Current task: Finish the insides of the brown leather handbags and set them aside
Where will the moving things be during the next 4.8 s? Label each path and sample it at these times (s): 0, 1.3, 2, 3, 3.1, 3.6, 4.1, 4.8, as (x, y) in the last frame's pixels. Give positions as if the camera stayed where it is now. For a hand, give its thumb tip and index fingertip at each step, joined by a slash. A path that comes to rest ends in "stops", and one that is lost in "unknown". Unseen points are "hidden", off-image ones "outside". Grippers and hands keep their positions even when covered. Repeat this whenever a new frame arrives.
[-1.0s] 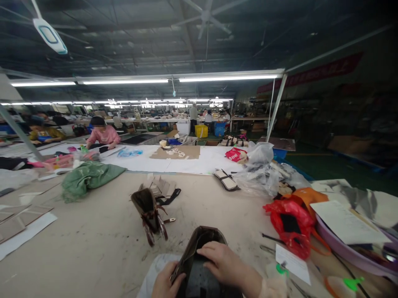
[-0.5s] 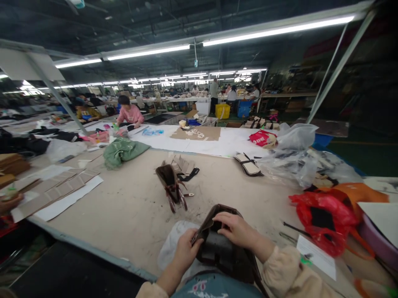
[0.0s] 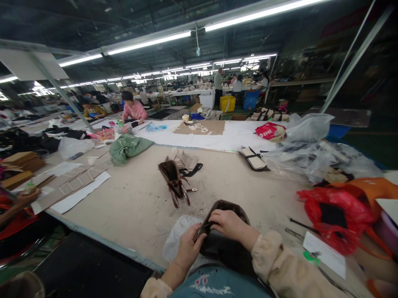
brown leather handbag: (226, 238) (221, 235) (217, 234) stops
left hand: (203, 235)/(204, 226) (200, 228)/(200, 224) (198, 228)/(199, 223) (198, 225)/(197, 224) (198, 225)/(197, 223) (197, 224)/(197, 221) (198, 225)/(198, 222) (205, 217)/(204, 223)
right hand: (213, 227)/(210, 224) (210, 216)/(211, 217) (208, 214)/(209, 214) (208, 214)/(211, 213) (208, 214)/(211, 213) (209, 215)/(211, 214) (209, 213)/(211, 213) (211, 214)/(211, 210)

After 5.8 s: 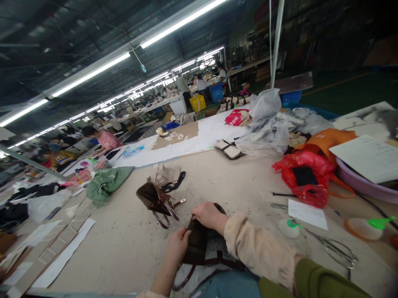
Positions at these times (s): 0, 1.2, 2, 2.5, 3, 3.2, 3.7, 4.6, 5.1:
brown leather handbag: (204, 239) (206, 239) (208, 237) (209, 238) (208, 237) (208, 237) (209, 237) (209, 235) (210, 233)
left hand: (188, 231)/(189, 239) (190, 222)/(192, 227) (193, 215)/(194, 219) (195, 215)/(195, 221) (196, 215)/(196, 221) (198, 212)/(198, 213) (196, 208)/(197, 212) (200, 204)/(200, 206) (200, 203)/(199, 208)
right hand: (194, 217)/(196, 217) (197, 212)/(199, 210) (202, 213)/(200, 207) (201, 206)/(204, 206) (202, 205)/(203, 204) (202, 204)/(203, 204) (204, 205)/(206, 204) (204, 201)/(205, 202) (224, 233)/(227, 204)

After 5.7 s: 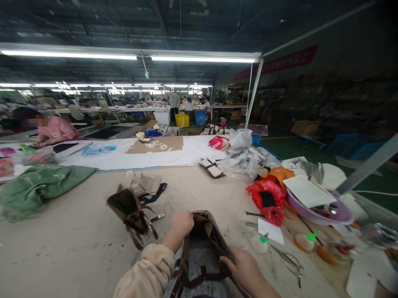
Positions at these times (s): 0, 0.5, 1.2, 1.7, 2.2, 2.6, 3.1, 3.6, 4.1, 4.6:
brown leather handbag: (205, 252) (208, 200) (199, 270) (206, 264) (202, 262) (199, 258) (198, 256) (200, 252) stops
right hand: (226, 257)/(224, 254) (222, 212)/(226, 212) (216, 237)/(215, 238) (213, 238)/(212, 237) (211, 234)/(207, 230) (209, 227)/(209, 229) (206, 226)/(204, 221) (206, 220)/(205, 222) (210, 221)/(208, 218) (205, 222)/(204, 225)

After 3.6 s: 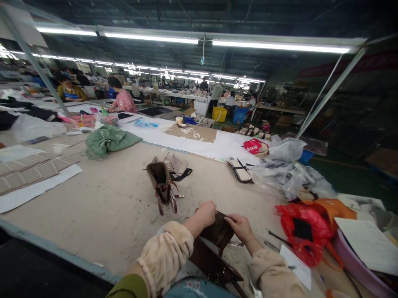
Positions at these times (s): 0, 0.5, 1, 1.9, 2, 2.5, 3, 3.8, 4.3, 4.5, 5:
left hand: (216, 212)/(214, 213) (216, 210)/(214, 211) (215, 213)/(213, 214) (214, 221)/(211, 220) (211, 221)/(209, 220) (210, 214)/(207, 216) (210, 214)/(206, 216) (205, 216)/(202, 218) (205, 213)/(201, 216) (204, 213)/(201, 215) (205, 220)/(204, 214)
right hand: (226, 218)/(224, 220) (229, 221)/(227, 217) (225, 219)/(223, 221) (220, 218)/(222, 223) (220, 218)/(222, 223) (221, 219)/(222, 224) (221, 221)/(223, 226) (217, 219)/(218, 223) (215, 220)/(217, 224) (215, 221)/(218, 226) (210, 218)/(212, 220)

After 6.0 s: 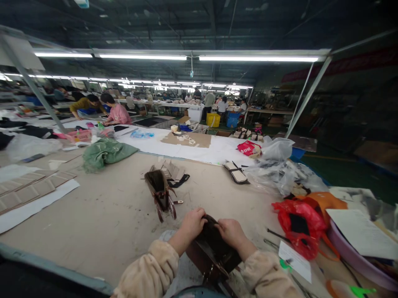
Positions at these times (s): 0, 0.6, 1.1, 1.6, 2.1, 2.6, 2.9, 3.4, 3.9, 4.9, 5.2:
brown leather handbag: (213, 248) (210, 249) (210, 252) (209, 253) (208, 246) (209, 245) (209, 246) (212, 243) (213, 242) (209, 244) (211, 239)
left hand: (205, 221)/(205, 218) (206, 215)/(204, 215) (205, 215)/(204, 215) (204, 217)/(204, 215) (190, 230)/(195, 207) (205, 221)/(205, 216) (204, 217)/(205, 216) (208, 215)/(207, 214) (208, 213)/(207, 212) (206, 210)/(204, 211) (202, 226)/(193, 206)
right hand: (216, 224)/(220, 229) (215, 224)/(220, 231) (213, 226)/(220, 230) (209, 219)/(214, 225) (210, 218)/(215, 225) (211, 219)/(215, 225) (211, 217)/(217, 224) (215, 223)/(214, 219) (217, 219)/(220, 226) (209, 213)/(211, 218) (212, 212)/(215, 217)

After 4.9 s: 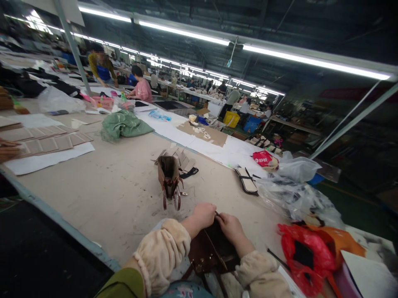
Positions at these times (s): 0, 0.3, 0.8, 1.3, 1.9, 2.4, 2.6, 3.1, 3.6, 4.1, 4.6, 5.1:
brown leather handbag: (211, 248) (214, 244) (202, 240) (192, 254) (202, 266) (206, 264) (206, 262) (208, 260) (205, 258) stops
left hand: (215, 213)/(213, 213) (208, 228)/(203, 204) (185, 217)/(197, 205) unknown
right hand: (217, 216)/(218, 222) (220, 216)/(221, 222) (218, 218)/(218, 222) (218, 229)/(218, 232) (220, 237)/(220, 239) (221, 234)/(220, 238) (221, 232)/(220, 236) (215, 231)/(215, 226) (217, 224)/(216, 228) stops

